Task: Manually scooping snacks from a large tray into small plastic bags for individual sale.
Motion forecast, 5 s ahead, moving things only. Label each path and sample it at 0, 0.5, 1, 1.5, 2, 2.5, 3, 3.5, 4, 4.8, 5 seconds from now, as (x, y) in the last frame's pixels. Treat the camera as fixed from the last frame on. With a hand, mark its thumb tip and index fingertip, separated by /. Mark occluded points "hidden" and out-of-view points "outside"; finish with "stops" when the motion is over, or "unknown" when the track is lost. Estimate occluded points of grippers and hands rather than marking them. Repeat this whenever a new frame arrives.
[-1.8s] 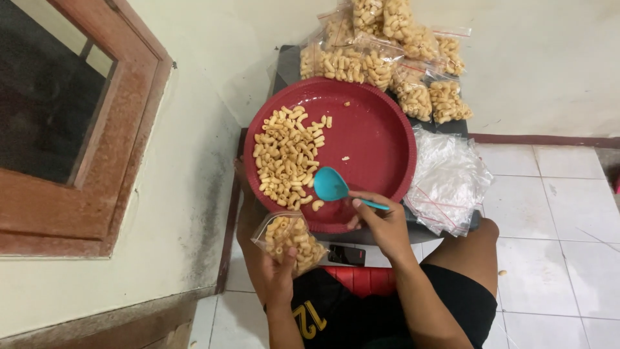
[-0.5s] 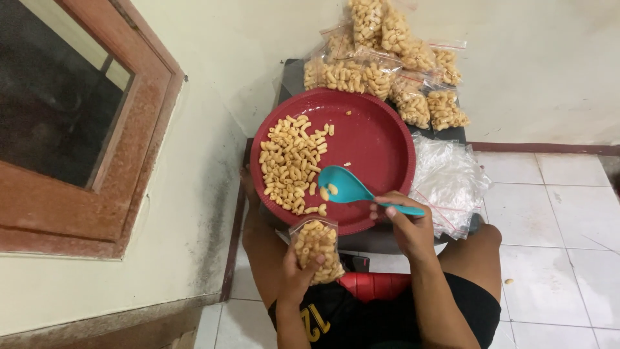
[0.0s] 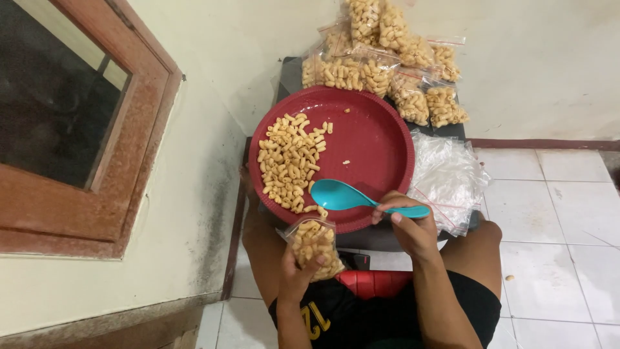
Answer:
teal plastic spoon: (356, 199) (370, 190) (328, 206) (353, 196) (357, 195) (322, 193) (347, 189) (352, 202) (335, 203) (344, 190) (343, 207)
clear zip bag of snacks: (314, 248) (292, 247) (294, 247) (311, 247) (309, 250) (301, 248) (305, 247) (310, 249) (291, 251) (304, 246) (306, 245)
left hand: (322, 255)/(309, 231) (293, 253)/(280, 234) (299, 250)/(287, 231) (319, 251)/(306, 226) (319, 259)/(304, 233) (310, 258)/(297, 233) (314, 255)/(302, 233) (321, 257)/(308, 234) (297, 258)/(284, 239) (314, 252)/(300, 231) (317, 252)/(304, 229)
right hand: (392, 214)/(379, 209) (376, 198)/(373, 199) (339, 217)/(334, 210) (388, 209)/(376, 203) (396, 210)/(383, 203) (328, 211)/(327, 201) (375, 197)/(366, 190) (387, 225)/(376, 215) (345, 208)/(341, 204) (367, 204)/(360, 196) (369, 228)/(359, 221)

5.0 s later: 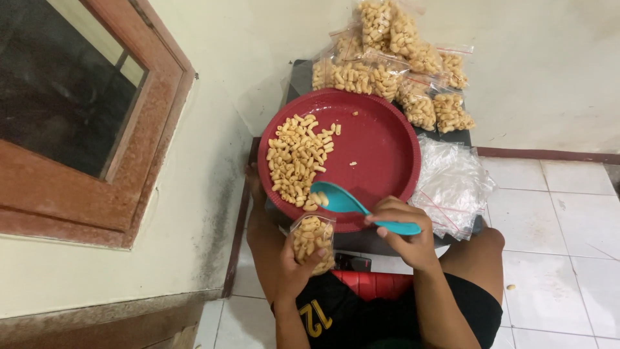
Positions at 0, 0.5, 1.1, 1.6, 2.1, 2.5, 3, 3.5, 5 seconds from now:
teal plastic spoon: (352, 204) (370, 182) (332, 175) (363, 179) (371, 184) (365, 194) (365, 204) (355, 219) (342, 211)
clear zip bag of snacks: (312, 242) (304, 243) (297, 242) (311, 242) (318, 244) (318, 245) (321, 246) (319, 251) (315, 252)
left hand: (323, 249)/(310, 227) (314, 252)/(299, 229) (307, 249)/(291, 230) (321, 251)/(306, 227) (328, 253)/(314, 226) (329, 253)/(315, 229) (331, 257)/(315, 227) (329, 259)/(317, 232) (325, 261)/(311, 236)
right hand: (377, 225)/(367, 217) (381, 194)/(378, 188) (341, 180)/(335, 175) (385, 187)/(378, 180) (395, 189)/(388, 183) (398, 211)/(388, 204) (409, 215)/(395, 209) (394, 203)/(379, 204) (357, 197)/(353, 201)

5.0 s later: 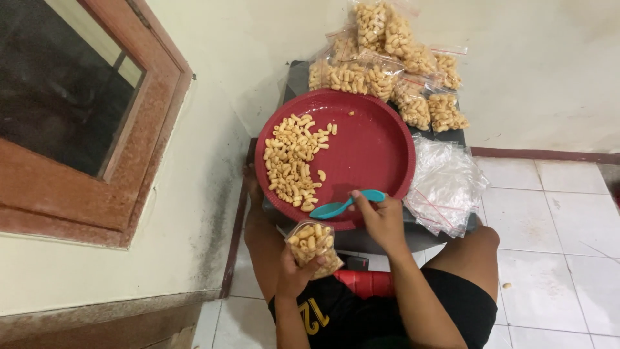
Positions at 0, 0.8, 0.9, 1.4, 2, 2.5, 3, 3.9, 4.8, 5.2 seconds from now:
teal plastic spoon: (340, 207) (352, 180) (354, 182) (351, 212) (355, 206) (350, 217) (359, 195) (386, 163) stops
clear zip bag of snacks: (313, 248) (314, 247) (315, 247) (317, 244) (320, 247) (318, 253) (316, 248) (294, 206) (341, 177) (344, 184)
left hand: (323, 256)/(309, 233) (323, 253)/(312, 232) (324, 251)/(314, 231) (327, 253)/(314, 227) (332, 260)/(317, 227) (330, 258)/(319, 234) (327, 257)/(312, 225) (304, 210)/(280, 187) (346, 186)/(322, 160) (333, 174)/(327, 160)
right hand: (355, 193)/(350, 197) (370, 191)/(365, 183) (379, 194)/(373, 187) (381, 223)/(370, 220) (403, 206)/(387, 203) (391, 206)/(376, 203) (397, 196)/(386, 189) (381, 182)/(392, 154) (353, 187)/(354, 165) (353, 179)/(356, 177)

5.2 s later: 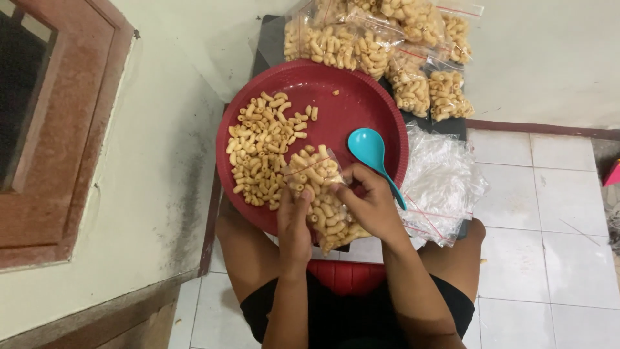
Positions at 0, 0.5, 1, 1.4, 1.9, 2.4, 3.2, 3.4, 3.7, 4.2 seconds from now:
clear zip bag of snacks: (322, 196) (329, 186) (326, 205) (335, 204) (331, 200) (339, 214) (340, 216) (342, 220) (346, 227) (350, 230)
left hand: (307, 189)/(301, 164) (330, 180)/(306, 158) (317, 191)/(298, 179) (331, 198)/(330, 186) (329, 200)/(312, 181) (340, 196)/(340, 199) (344, 203)/(336, 198) (347, 207)/(343, 194) (349, 211)/(346, 195) (352, 200)/(354, 196)
right hand: (333, 189)/(337, 185) (328, 188)/(334, 174) (329, 207)/(339, 180) (342, 199)/(349, 176) (332, 201)/(342, 181) (331, 192)/(338, 190) (341, 192)/(342, 195) (347, 192)/(343, 191) (347, 196)/(347, 188) (346, 196)/(346, 196)

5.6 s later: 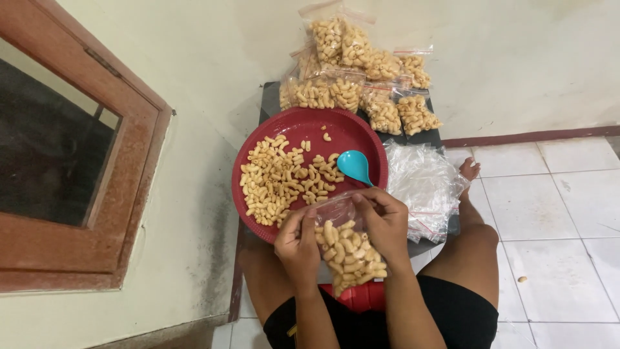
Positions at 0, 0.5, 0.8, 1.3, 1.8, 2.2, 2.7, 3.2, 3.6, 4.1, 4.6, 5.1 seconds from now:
clear zip bag of snacks: (347, 244) (339, 218) (344, 223) (345, 224) (348, 228) (341, 231) (342, 236) (348, 236) (357, 247) (358, 248) (361, 253) (361, 257)
left hand: (311, 212)/(317, 208) (320, 214)/(319, 210) (315, 213)/(318, 213) (311, 215)/(308, 208) (316, 222)/(315, 215) (303, 218)/(300, 210) (304, 218)/(301, 211) (334, 229)/(313, 202) (351, 230)/(350, 229) (346, 227)/(346, 222) (351, 223)/(350, 215) (349, 224)/(349, 225)
right hand: (355, 196)/(351, 196) (364, 189)/(362, 189) (364, 192)/(359, 192) (369, 192)/(366, 194) (372, 193)/(370, 198) (364, 204)/(362, 203) (366, 206)/(366, 207) (362, 217)/(363, 219) (356, 226)/(355, 226) (358, 220)/(353, 217) (358, 216)/(355, 213) (355, 219)/(353, 221)

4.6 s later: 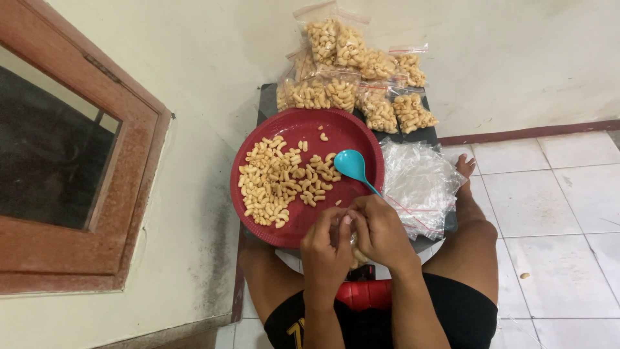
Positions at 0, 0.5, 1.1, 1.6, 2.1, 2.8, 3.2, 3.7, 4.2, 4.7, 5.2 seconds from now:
clear zip bag of snacks: (356, 248) (357, 251) (360, 247) (389, 220) (420, 201) (391, 128) (372, 102) (359, 110) stops
left hand: (347, 219)/(346, 211) (345, 220)/(345, 221) (351, 222)/(352, 220) (376, 230)/(377, 232) (356, 223)/(358, 224) (340, 221)/(343, 221) (337, 219)/(340, 220) (328, 219)/(333, 220) (340, 219)/(349, 207) (365, 222)/(368, 209) (366, 223)/(368, 211)
right hand: (355, 212)/(352, 210) (351, 215)/(349, 217) (360, 211)/(356, 211) (411, 186)/(409, 192) (466, 181)/(473, 180) (428, 122)/(445, 102) (389, 103)/(412, 79) (391, 138)/(401, 111) (395, 222)/(405, 204) (402, 222)/(399, 208) (417, 197)/(412, 194)

